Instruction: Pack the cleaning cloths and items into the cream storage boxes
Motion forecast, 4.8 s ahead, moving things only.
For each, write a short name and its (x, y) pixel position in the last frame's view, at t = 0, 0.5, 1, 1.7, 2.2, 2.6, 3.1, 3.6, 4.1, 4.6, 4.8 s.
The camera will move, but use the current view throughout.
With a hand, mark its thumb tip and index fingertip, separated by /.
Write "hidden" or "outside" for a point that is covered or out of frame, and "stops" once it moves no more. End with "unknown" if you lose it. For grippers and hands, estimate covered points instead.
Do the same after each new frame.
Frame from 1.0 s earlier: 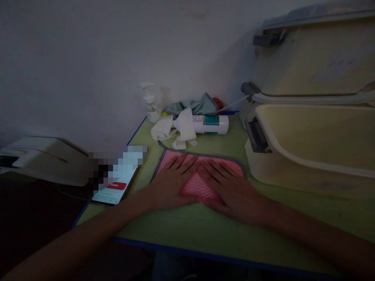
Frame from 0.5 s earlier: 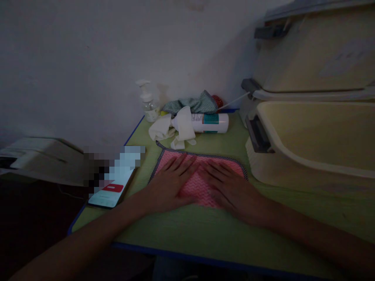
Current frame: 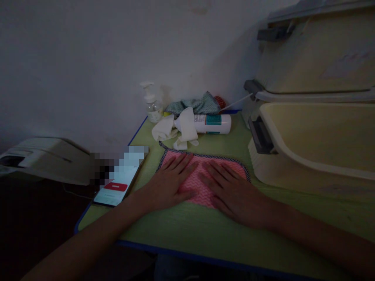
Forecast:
pink cleaning cloth with dark trim: (203, 180) (203, 180) (203, 180) (201, 178) (200, 176) (200, 176) (206, 172) (208, 173) (208, 175) (213, 176) (216, 176)
right hand: (211, 196)/(200, 176) (212, 205)/(201, 195) (234, 205)/(210, 199) (230, 193)/(216, 192) (237, 181)/(221, 178) (260, 182)/(239, 183) (234, 185)/(236, 172) (254, 177)/(236, 169) (229, 194)/(210, 180) (236, 193)/(220, 186) (230, 195)/(209, 187)

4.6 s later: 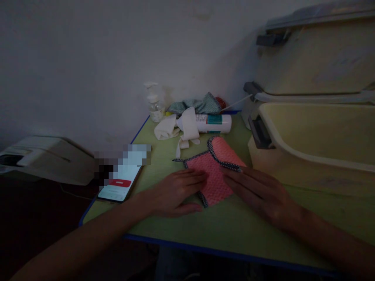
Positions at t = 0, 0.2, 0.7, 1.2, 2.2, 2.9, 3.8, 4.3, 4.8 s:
left hand: (204, 211)/(208, 184) (205, 217)/(211, 187) (191, 188)/(194, 185) (191, 188)/(192, 187) (198, 203)/(211, 183) (187, 175)/(194, 166) (182, 161)/(183, 156) (182, 162)/(187, 166) (186, 164)/(189, 163)
right hand: (238, 186)/(222, 181) (233, 189)/(211, 182) (215, 194)/(212, 195) (212, 198)/(210, 201) (222, 184)/(207, 180) (210, 179)/(205, 159) (204, 196)/(190, 185) (203, 199)/(191, 189) (204, 201)/(193, 189)

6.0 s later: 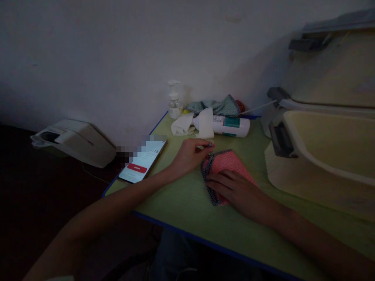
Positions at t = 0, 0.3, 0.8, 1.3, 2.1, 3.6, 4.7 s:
left hand: (211, 149)/(215, 148) (208, 157)/(209, 156) (203, 160)/(207, 153) (204, 159)/(207, 154) (205, 159)/(206, 156) (206, 159)/(206, 156) (205, 161)/(209, 159)
right hand: (215, 191)/(206, 184) (217, 190)/(206, 184) (239, 188)/(232, 190) (242, 192)/(233, 193) (245, 190)/(235, 191) (247, 183)/(248, 192) (229, 206)/(213, 203)

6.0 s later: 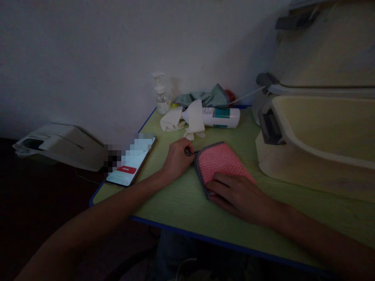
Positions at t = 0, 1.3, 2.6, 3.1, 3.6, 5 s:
left hand: (192, 153)/(191, 154) (194, 158)/(198, 161) (203, 154)/(199, 160) (199, 156)/(199, 158) (198, 156)/(203, 153) (197, 156)/(203, 153)
right hand: (210, 195)/(208, 190) (227, 181)/(226, 185) (213, 192)/(207, 192) (216, 197)/(209, 196) (211, 194)/(206, 194) (209, 203)/(201, 196)

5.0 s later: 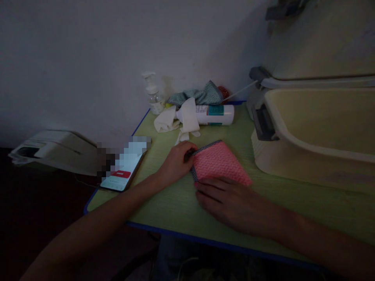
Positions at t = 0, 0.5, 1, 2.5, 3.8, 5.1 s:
pink cleaning cloth with dark trim: (219, 168) (214, 166) (212, 174) (214, 175) (215, 182) (216, 188)
left hand: (192, 156)/(199, 152) (191, 174)/(212, 159) (205, 184)/(217, 168) (202, 167)/(204, 151) (197, 181)/(192, 171) (187, 179)/(197, 195)
right hand: (206, 203)/(197, 197) (225, 205)/(221, 204) unknown

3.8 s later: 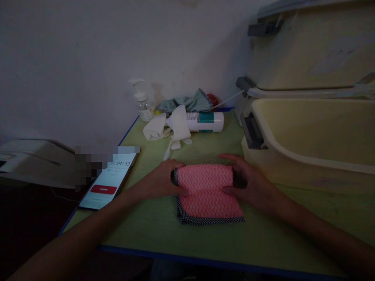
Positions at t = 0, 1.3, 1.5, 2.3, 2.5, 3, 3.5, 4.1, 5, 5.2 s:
pink cleaning cloth with dark trim: (207, 193) (209, 200) stops
left hand: (189, 192)/(184, 182) (178, 191)/(189, 208) (173, 203)/(187, 210) (178, 205)/(188, 205) (174, 206)/(187, 205) (203, 207)/(193, 202) (191, 203)/(186, 202) (189, 200)/(187, 203) (188, 204)/(188, 199) (186, 202)/(192, 198)
right hand: (223, 186)/(217, 159) (228, 194)/(229, 202) (235, 198)/(234, 206) (233, 212)/(237, 222) (230, 217)/(234, 223) (213, 206)/(219, 210) (223, 210)/(230, 218) (231, 218)/(237, 218) (229, 214)/(230, 221) (229, 207)/(230, 217)

